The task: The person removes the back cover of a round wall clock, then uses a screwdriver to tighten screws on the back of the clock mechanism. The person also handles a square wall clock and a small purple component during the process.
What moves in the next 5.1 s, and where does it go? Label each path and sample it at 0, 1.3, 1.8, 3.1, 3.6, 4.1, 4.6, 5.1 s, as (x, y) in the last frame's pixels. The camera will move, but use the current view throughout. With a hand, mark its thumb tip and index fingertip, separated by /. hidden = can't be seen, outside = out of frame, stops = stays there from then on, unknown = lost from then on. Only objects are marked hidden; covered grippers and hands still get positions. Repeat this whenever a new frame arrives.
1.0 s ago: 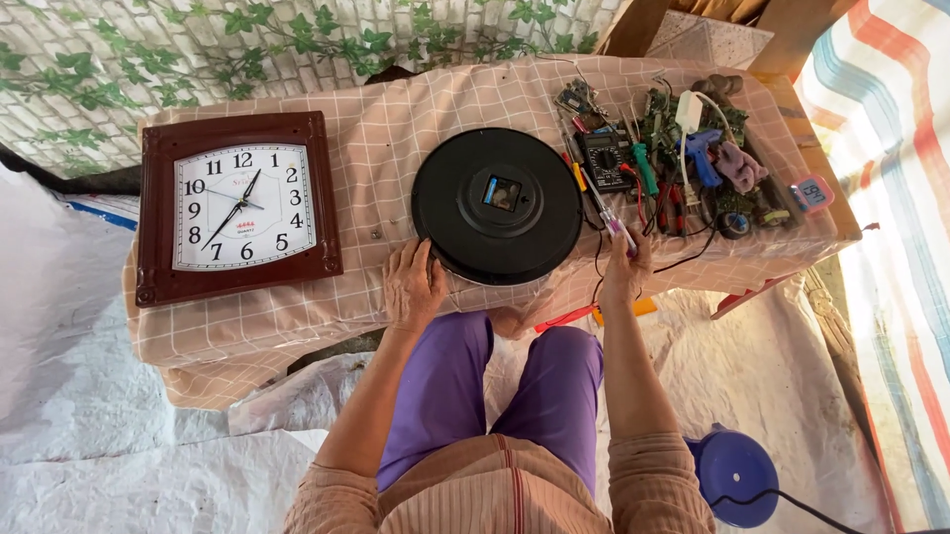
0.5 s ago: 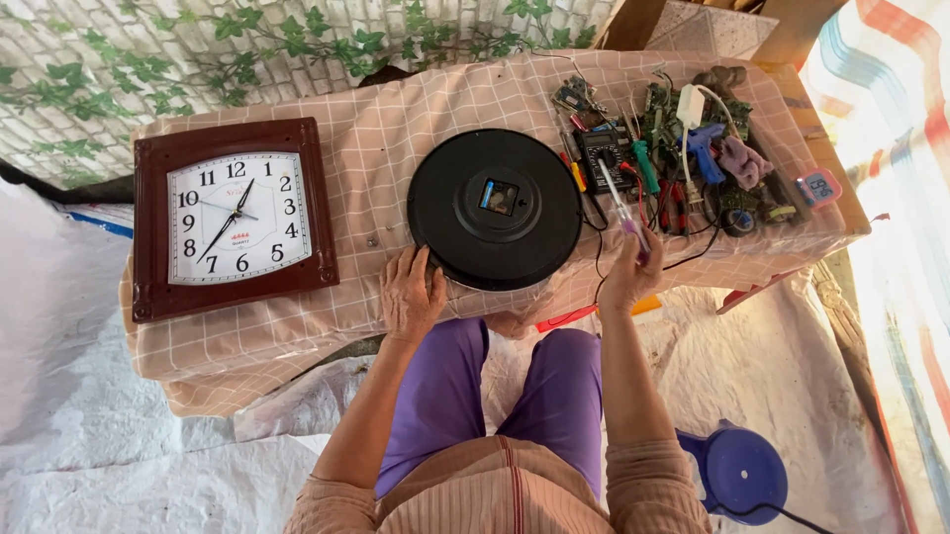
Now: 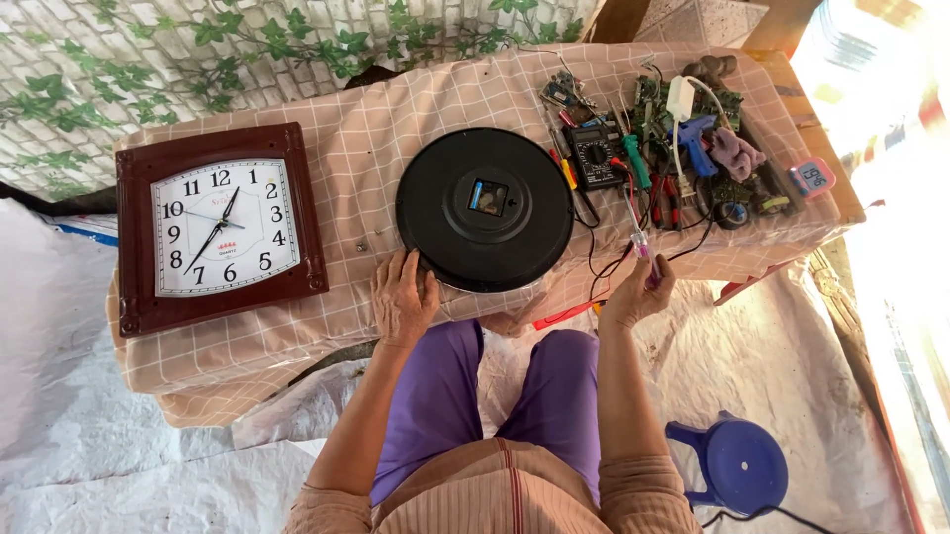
purple-handled screwdriver: (643, 248) (671, 195) stops
left hand: (430, 271)/(417, 251) (428, 273)/(416, 252) (430, 274)/(404, 248) (419, 274)/(407, 247) (428, 276)/(404, 245) (522, 275)/(520, 265) (510, 239)/(488, 192) (511, 245)/(503, 163)
right hand: (647, 255)/(660, 255) (675, 208)/(688, 202) (547, 246)/(565, 234) (556, 263)/(559, 252) stops

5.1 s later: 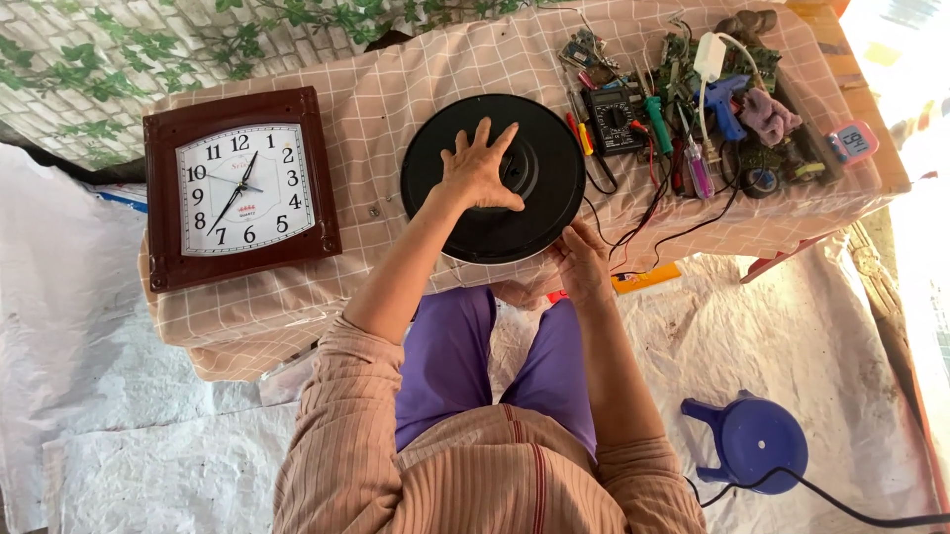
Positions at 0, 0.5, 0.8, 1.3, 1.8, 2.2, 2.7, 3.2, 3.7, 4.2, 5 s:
round black wall clock: (493, 178) (492, 178) (492, 177) (491, 181) (487, 180) (482, 180) (484, 180) (485, 181) (488, 187) (449, 149) (352, 103)
left hand: (521, 210)/(514, 125) (516, 183)/(495, 121) (517, 207)/(512, 135) (413, 149)/(400, 145) (404, 167)/(405, 158) (399, 174)/(407, 160) (407, 165)/(405, 150) (411, 162)/(416, 159) (403, 169)/(409, 168) (351, 142)/(353, 139) (252, 72)/(275, 78)
right hand: (564, 229)/(567, 219) (564, 229)/(566, 220) (564, 229)/(566, 218) (564, 231)/(566, 220) (455, 203)/(501, 128) (453, 193)/(478, 129) (466, 184)/(479, 127) (513, 170)/(535, 139) (548, 186)/(567, 168) (552, 156)/(552, 134) (425, 128)/(438, 120)

